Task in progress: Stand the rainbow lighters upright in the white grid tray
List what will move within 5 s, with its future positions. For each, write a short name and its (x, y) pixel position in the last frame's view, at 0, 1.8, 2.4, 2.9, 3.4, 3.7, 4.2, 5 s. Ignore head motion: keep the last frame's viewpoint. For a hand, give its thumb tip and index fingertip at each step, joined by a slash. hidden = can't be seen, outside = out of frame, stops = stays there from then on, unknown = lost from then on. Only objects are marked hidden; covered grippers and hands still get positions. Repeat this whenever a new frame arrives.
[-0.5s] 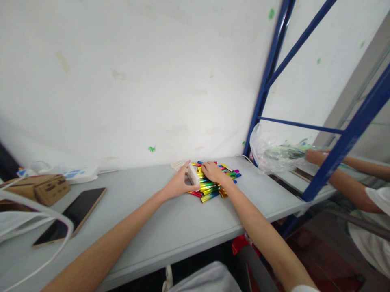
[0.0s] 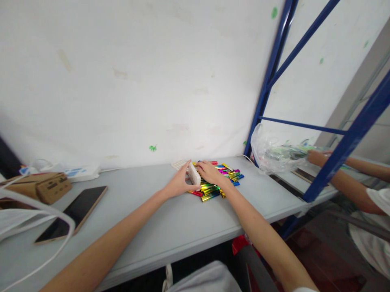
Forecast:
white grid tray: (194, 174) (191, 172) (192, 172) (192, 172) (183, 167) (159, 162) (155, 168) (148, 170)
white grid tray: (178, 165) (178, 165) (178, 165) (178, 165) (178, 165) (178, 165) (178, 165) (171, 186)
left hand: (200, 188)/(192, 160) (199, 186)/(189, 155) (198, 185)/(189, 155) (199, 185)/(192, 156) (188, 177)/(182, 153) (169, 166)/(161, 153) (160, 174)/(147, 167) (171, 183)/(170, 176)

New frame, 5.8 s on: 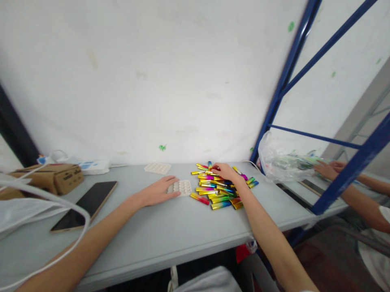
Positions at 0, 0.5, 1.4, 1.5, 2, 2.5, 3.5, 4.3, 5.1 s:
white grid tray: (180, 188) (181, 188) (193, 190) (194, 190) (190, 191) (186, 191) (191, 188) (190, 189) (185, 191)
red and gold lighter: (211, 168) (211, 161) (202, 172) (202, 172) (190, 174) (180, 179) stops
blue and gold lighter: hidden hidden (210, 164) (210, 164) (210, 164) (210, 164) (208, 161) (198, 167) (183, 182)
left hand: (179, 193)/(178, 180) (172, 196)/(171, 182) (186, 201)/(184, 184) (184, 201)/(182, 183) stops
right hand: (212, 170)/(211, 169) (210, 160)/(210, 162) (200, 164)/(203, 174) (200, 164)/(203, 174) (185, 176)/(184, 175) (179, 178)/(178, 175) (206, 164)/(207, 164) (191, 164)/(197, 174) (183, 174)/(186, 182)

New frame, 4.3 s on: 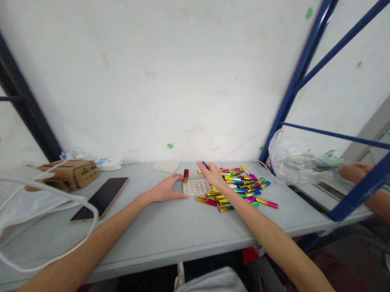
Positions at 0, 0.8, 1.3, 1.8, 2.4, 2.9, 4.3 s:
blue and gold lighter: (205, 165) (190, 180) (185, 182) (186, 180) (186, 176) stops
right hand: (198, 163)/(204, 173) (190, 172)/(193, 180) (187, 178)/(189, 181) (186, 176)/(190, 179) (211, 170)/(211, 172) (208, 162)/(207, 162) (205, 158)/(201, 172)

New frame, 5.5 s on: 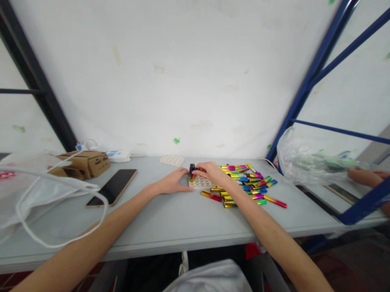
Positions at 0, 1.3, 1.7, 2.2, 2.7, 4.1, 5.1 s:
gold metallic lighter: hidden (224, 181) (219, 173) (214, 165) (209, 170) (193, 178) (192, 177)
right hand: (191, 173)/(195, 175) (224, 186)/(224, 187) (220, 165)/(219, 166) (212, 155)/(208, 161) (208, 160)/(212, 174) (193, 176)/(195, 174) (234, 172)/(234, 173)

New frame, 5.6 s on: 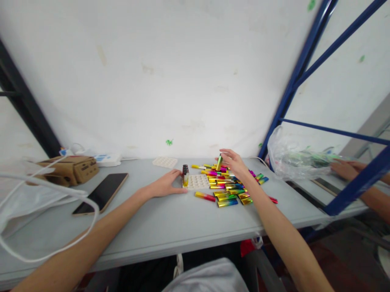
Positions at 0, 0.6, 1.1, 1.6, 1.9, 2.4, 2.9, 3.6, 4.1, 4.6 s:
green and gold lighter: (219, 162) (205, 165) (206, 168) (206, 170) (195, 179) (187, 182) stops
magenta and gold lighter: hidden hidden hidden hidden hidden hidden hidden (224, 167) (215, 157) (214, 160)
right hand: (221, 155)/(220, 152) (201, 168)/(199, 164) (200, 166)/(204, 175) (199, 169)/(207, 176) (193, 173)/(200, 179) (188, 181)/(191, 184) (185, 182)/(189, 184) (221, 170)/(221, 170) (219, 156)/(220, 153) (212, 157)/(212, 162)

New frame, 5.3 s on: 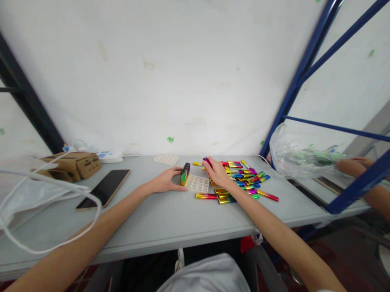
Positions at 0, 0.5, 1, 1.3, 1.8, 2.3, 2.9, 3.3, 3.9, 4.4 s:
magenta and gold lighter: (208, 162) (195, 171) stops
red and gold lighter: hidden hidden hidden (223, 165) (218, 156) (210, 160) (208, 168) (209, 166) (196, 173) (192, 174)
right hand: (203, 162)/(206, 169) (195, 170)/(199, 175) (207, 165)/(206, 167) (224, 165)/(220, 164) (216, 156)/(217, 150) (208, 159)/(208, 160) (200, 166)/(208, 174) (202, 164)/(208, 173) (195, 171)/(201, 176) (191, 175)/(195, 174)

